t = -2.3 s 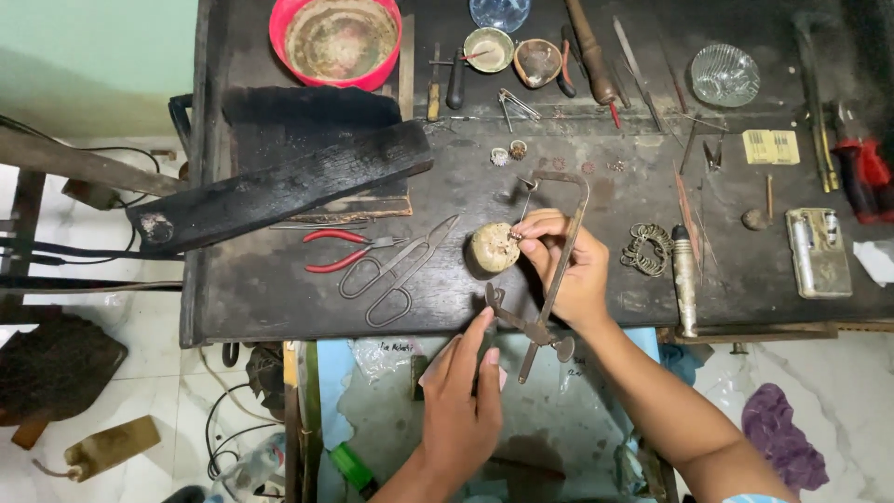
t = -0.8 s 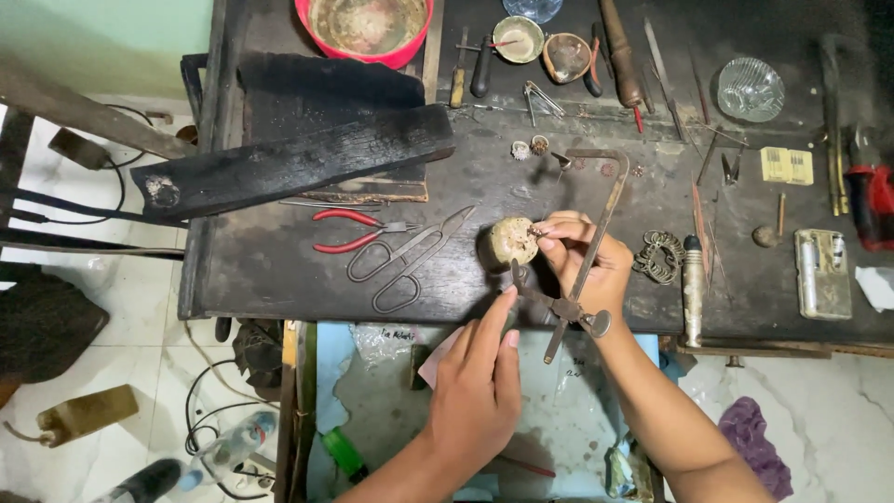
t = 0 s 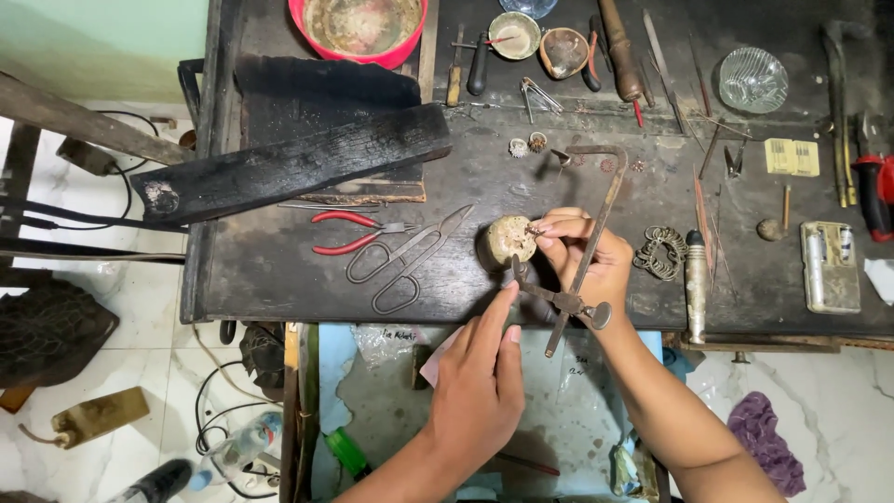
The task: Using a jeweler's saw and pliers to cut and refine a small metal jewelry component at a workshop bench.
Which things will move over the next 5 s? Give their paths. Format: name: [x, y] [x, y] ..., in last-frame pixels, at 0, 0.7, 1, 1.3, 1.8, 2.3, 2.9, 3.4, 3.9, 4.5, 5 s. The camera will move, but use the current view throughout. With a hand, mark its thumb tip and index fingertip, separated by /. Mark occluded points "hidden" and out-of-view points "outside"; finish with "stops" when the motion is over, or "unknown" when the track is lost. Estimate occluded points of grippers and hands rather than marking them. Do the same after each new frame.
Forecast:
jeweler's saw with green handle: [548, 295] [546, 297] [545, 296] [541, 300] [538, 319] [539, 321] [541, 326] [547, 311] [539, 335] [538, 338] [539, 324]
left hand: [511, 333]/[511, 286] [517, 334]/[515, 287] [518, 334]/[515, 287] [513, 337]/[512, 290] [503, 349]/[507, 303] [503, 356]/[504, 310] [505, 360]/[504, 315] [509, 344]/[511, 298] [496, 374]/[498, 325] [495, 375]/[498, 328] [503, 357]/[503, 311]

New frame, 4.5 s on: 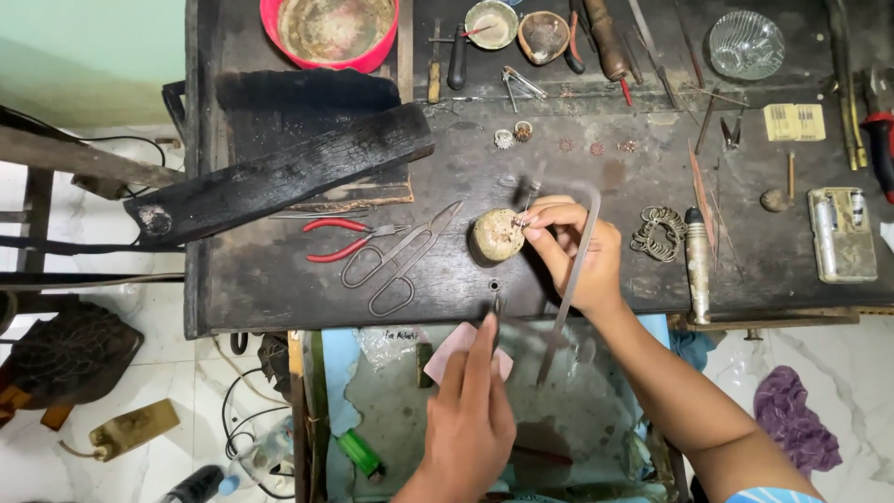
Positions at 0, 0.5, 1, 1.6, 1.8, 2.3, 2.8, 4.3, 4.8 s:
jeweler's saw with green handle: [532, 330] [531, 317] [509, 333] [472, 307] [462, 312] [453, 305] [452, 317] [434, 326] [436, 327]
small metal wire coil: [521, 219] [520, 218] [522, 219] [522, 221] [522, 220] [520, 220] [522, 220] [581, 285] [573, 272]
left hand: [492, 370]/[491, 323] [499, 351]/[495, 306] [488, 369]/[481, 324] [482, 349]/[496, 314] [476, 362]/[482, 323] [472, 348]/[480, 311] [462, 363]/[472, 323] [451, 362]/[456, 325] [453, 362]/[459, 323]
right hand: [528, 228]/[534, 227] [530, 228]/[535, 226] [530, 225]/[536, 228] [529, 227]/[533, 229] [528, 226]/[533, 228] [528, 227]/[532, 227] [529, 225]/[531, 228] [580, 299]/[643, 284] [565, 285]/[631, 270]

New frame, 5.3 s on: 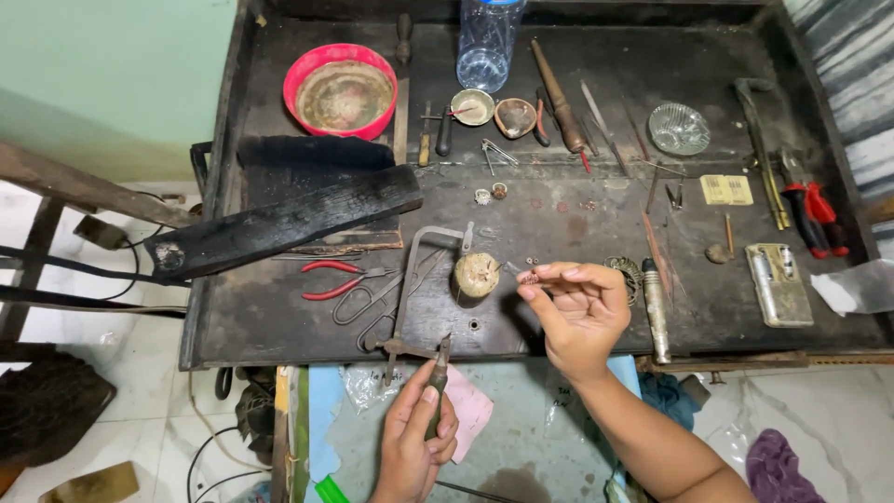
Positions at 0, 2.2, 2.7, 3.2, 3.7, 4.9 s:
jeweler's saw with green handle: [416, 351] [404, 345] [396, 336] [496, 327] [483, 321] [480, 320]
small metal wire coil: [528, 278] [525, 250] [511, 245] [494, 259] stops
left hand: [434, 394]/[437, 355] [241, 473]/[251, 470] [390, 390]/[403, 362] [474, 368]/[475, 328] [468, 363]/[471, 324] [465, 362]/[468, 321]
right hand: [529, 291]/[571, 279] [529, 260]/[528, 252] [519, 256]/[518, 248] [501, 267]/[498, 258] [501, 267]/[505, 265] [502, 266]/[505, 261]

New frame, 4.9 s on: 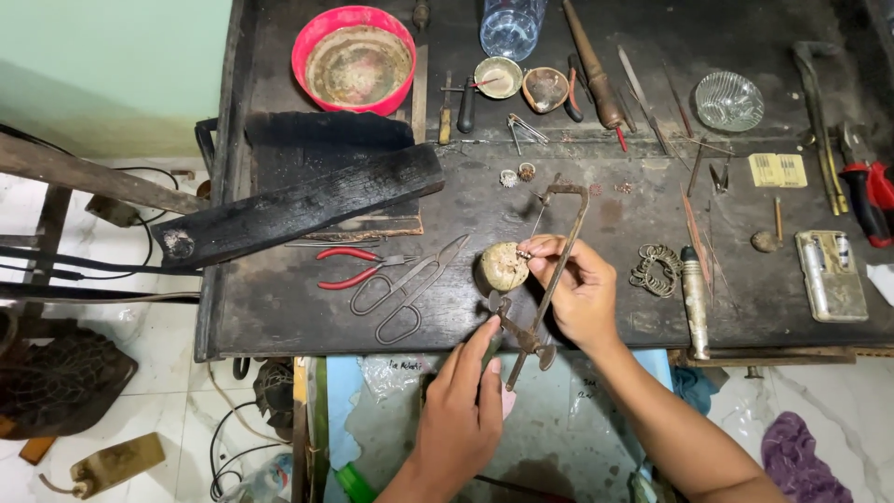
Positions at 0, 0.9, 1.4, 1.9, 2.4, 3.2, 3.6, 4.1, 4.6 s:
jeweler's saw with green handle: [517, 331] [528, 334] [537, 322] [535, 323] [542, 317] [527, 349] [536, 344] [536, 349] [531, 353]
left hand: [493, 365]/[495, 321] [497, 373]/[499, 326] [504, 362]/[507, 316] [503, 363]/[506, 315] [505, 356]/[507, 307] [490, 392]/[493, 341] [496, 380]/[485, 404] [485, 383]/[495, 338] [488, 394]/[493, 348]

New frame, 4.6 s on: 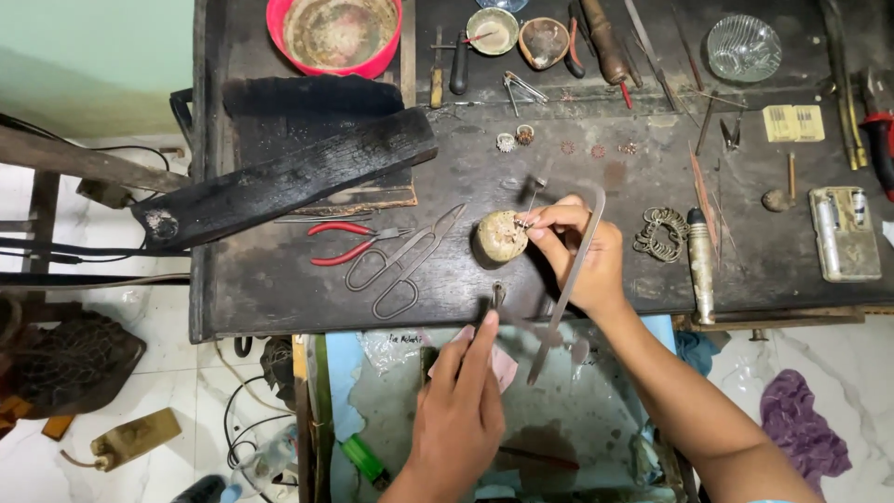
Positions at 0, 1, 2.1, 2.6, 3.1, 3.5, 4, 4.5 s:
jeweler's saw with green handle: [529, 327] [519, 345] [525, 325] [514, 345] [504, 328] [466, 314] [452, 314] [451, 312]
left hand: [488, 367]/[492, 322] [474, 382]/[484, 335] [478, 364]/[489, 318] [473, 383]/[479, 334] [477, 364]/[479, 320] [472, 365]/[474, 326] stops

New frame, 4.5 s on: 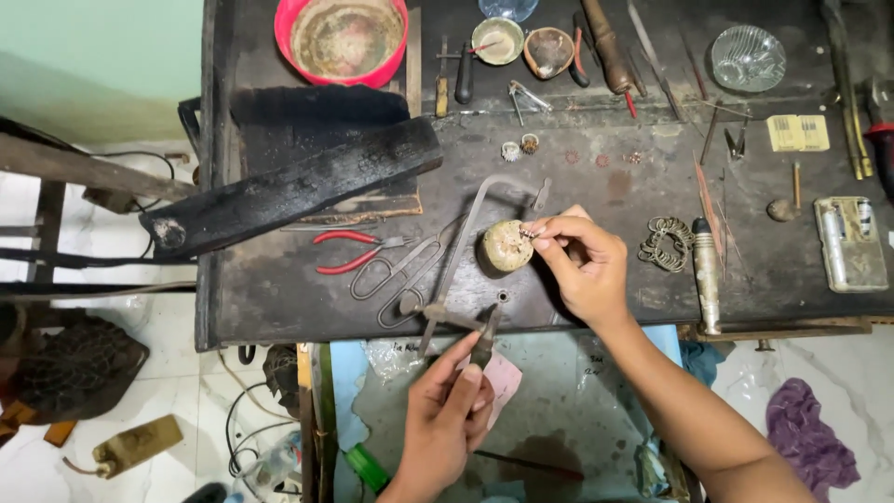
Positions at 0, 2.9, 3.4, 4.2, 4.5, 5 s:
jeweler's saw with green handle: [458, 320] [373, 313] stops
small metal wire coil: [529, 232] [588, 276] [584, 292] [695, 184] [593, 202] hidden
left hand: [473, 371]/[477, 331] [538, 495]/outside [542, 447]/[548, 431] [541, 445]/[547, 437] [538, 439]/[543, 434] [537, 439]/[542, 435]
right hand: [537, 237]/[540, 236] [578, 287]/[653, 273] [574, 298]/[648, 288] [689, 197]/[727, 184] [598, 205]/[608, 179] [601, 214]/[600, 180]

